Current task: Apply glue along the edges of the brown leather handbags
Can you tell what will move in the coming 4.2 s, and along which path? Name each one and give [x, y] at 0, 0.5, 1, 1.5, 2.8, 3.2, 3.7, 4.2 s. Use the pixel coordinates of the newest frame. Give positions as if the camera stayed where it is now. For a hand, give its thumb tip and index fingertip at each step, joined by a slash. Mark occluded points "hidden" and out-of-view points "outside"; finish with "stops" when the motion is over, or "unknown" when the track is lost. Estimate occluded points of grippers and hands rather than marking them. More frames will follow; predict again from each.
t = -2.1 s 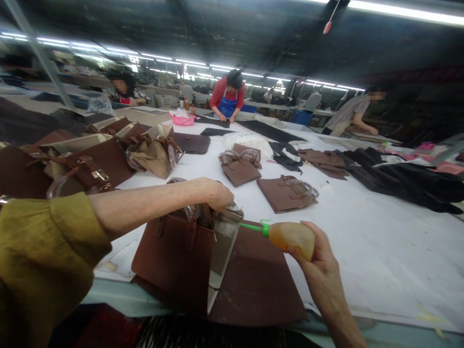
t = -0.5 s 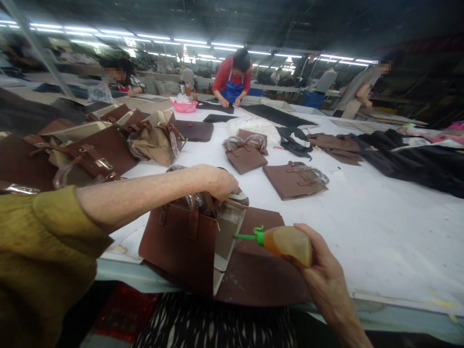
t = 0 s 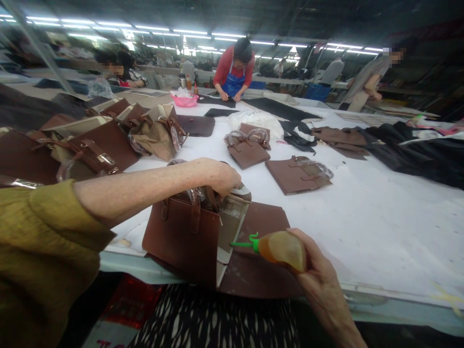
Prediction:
glue squeeze bottle with green nozzle: [281, 248] [275, 257] [289, 239] [287, 244] [281, 245] [281, 253] [278, 258] [282, 262]
brown leather handbag with olive lining: [194, 232] [193, 232] [194, 204] [191, 227] [192, 246] [188, 256] [184, 262] [180, 272]
left hand: [221, 195]/[226, 195] [218, 196]/[223, 195] [203, 176]/[211, 173] [223, 210]/[226, 201] [215, 222]/[220, 217] [213, 230]/[218, 227] [210, 235]/[217, 231] [204, 247]/[217, 242]
right hand: [285, 258]/[286, 232] [278, 267]/[279, 239] [293, 241]/[295, 225] [288, 247]/[296, 230] [280, 250]/[287, 231] [280, 257]/[288, 238] [278, 262]/[286, 242] [281, 265]/[288, 246]

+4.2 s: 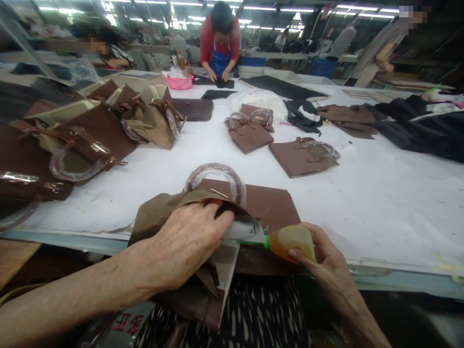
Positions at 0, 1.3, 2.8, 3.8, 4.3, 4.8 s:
glue squeeze bottle with green nozzle: [291, 243] [295, 248] [297, 281] [299, 292] [309, 312] [302, 304]
right hand: [291, 246]/[297, 227] [296, 248]/[299, 233] [298, 282]/[298, 256] [296, 293]/[303, 265] [310, 317]/[307, 277] [307, 304]/[302, 273]

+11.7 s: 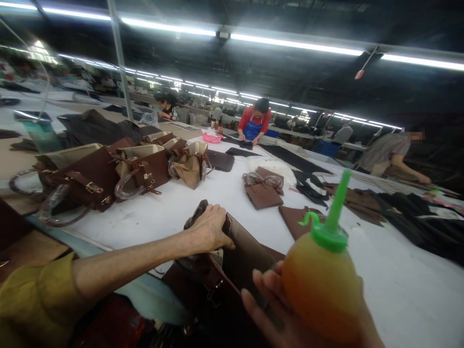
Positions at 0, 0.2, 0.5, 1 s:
left hand: [235, 249]/[224, 225] [237, 246]/[222, 225] [237, 240]/[221, 233] [230, 231]/[232, 234]

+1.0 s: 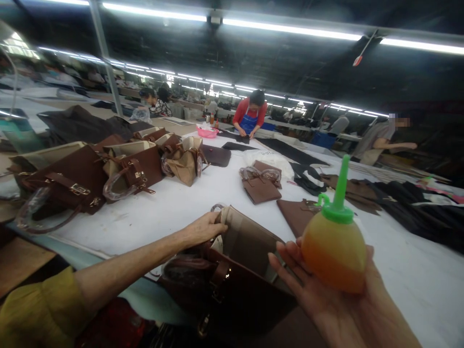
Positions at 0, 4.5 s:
glue squeeze bottle with green nozzle: [334, 245] [310, 295]
brown leather handbag with olive lining: [231, 278] [190, 291]
left hand: [227, 229]/[230, 231] [232, 253]/[235, 246]
right hand: [354, 237]/[307, 238] [312, 300]/[319, 276]

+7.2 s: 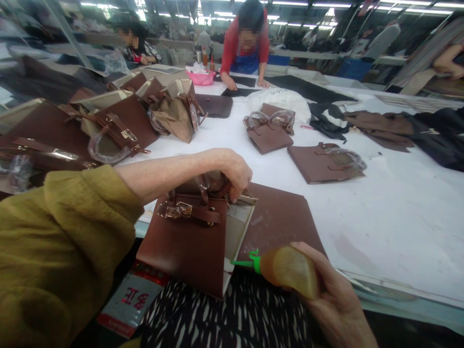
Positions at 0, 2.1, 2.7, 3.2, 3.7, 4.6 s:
glue squeeze bottle with green nozzle: [289, 270] [289, 194] [277, 194] [290, 191] [280, 192] [284, 186]
brown leather handbag with olive lining: [196, 232] [208, 185] [209, 184] [207, 185] [207, 186] [214, 187]
left hand: [234, 199]/[235, 200] [253, 176]/[247, 168] [245, 163]/[241, 162] [243, 165]/[242, 164] [236, 163]/[235, 161] [237, 156]/[232, 157]
right hand: [288, 276]/[293, 248] [290, 196]/[299, 183] [284, 203]/[281, 182] [290, 190]/[297, 180] [283, 200]/[285, 181] [282, 188]/[290, 177]

